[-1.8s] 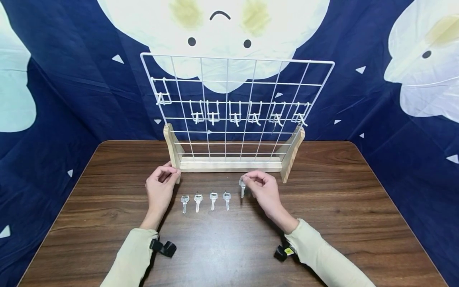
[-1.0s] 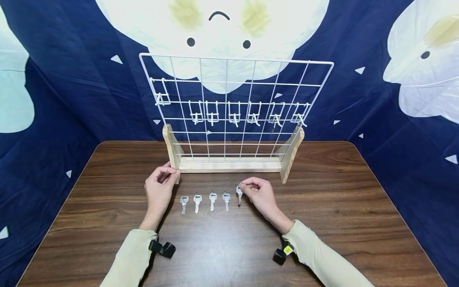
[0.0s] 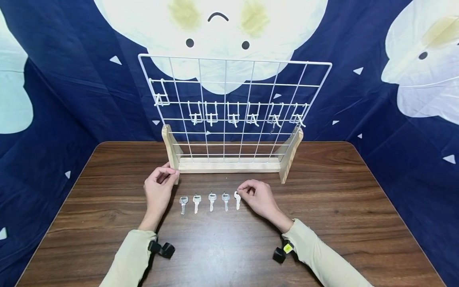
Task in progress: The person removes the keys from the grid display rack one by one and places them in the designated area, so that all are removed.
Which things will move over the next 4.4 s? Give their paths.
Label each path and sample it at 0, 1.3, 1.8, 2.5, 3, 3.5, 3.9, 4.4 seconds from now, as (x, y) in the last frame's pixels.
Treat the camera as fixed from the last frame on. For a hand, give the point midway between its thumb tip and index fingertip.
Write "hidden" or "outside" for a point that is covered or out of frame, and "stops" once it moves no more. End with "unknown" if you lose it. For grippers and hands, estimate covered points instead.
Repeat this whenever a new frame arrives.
right hand: (232, 192) (232, 193) (233, 192) (236, 186) (246, 171) (261, 157) (267, 151) (268, 136)

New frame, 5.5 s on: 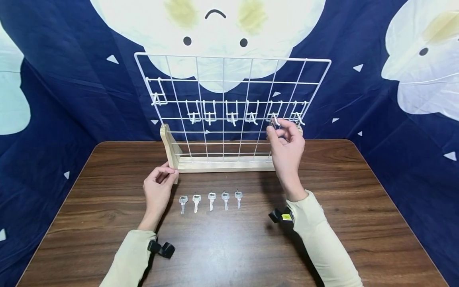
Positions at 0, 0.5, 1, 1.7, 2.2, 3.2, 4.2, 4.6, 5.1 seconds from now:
silver key: (273, 125) (273, 129) (274, 131) (277, 133) (274, 139) (269, 162) (260, 179) (258, 187) (255, 193)
right hand: (265, 125) (268, 126) (269, 129) (272, 128) (270, 135) (265, 156) (256, 171) (253, 179) (249, 186)

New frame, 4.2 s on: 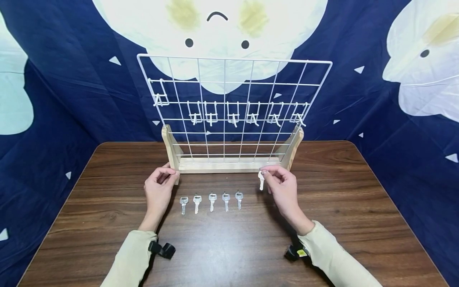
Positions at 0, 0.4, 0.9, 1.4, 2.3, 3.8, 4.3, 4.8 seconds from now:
silver key: (261, 179) (259, 187) (256, 194) (252, 197) stops
right hand: (256, 172) (254, 180) (250, 187) (247, 191) (246, 191) (254, 186) (264, 174) (274, 156)

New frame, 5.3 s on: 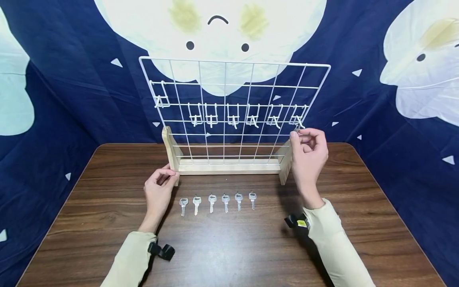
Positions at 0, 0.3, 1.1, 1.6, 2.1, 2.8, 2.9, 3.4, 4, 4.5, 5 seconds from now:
silver key: (296, 129) (296, 129) (294, 130) (294, 134) (298, 138) (296, 143) (294, 147) (281, 166) (267, 184) (264, 191) (265, 197)
right hand: (290, 132) (290, 127) (291, 126) (293, 128) (298, 129) (295, 135) (293, 139) (278, 158) (265, 178) (261, 185) (262, 191)

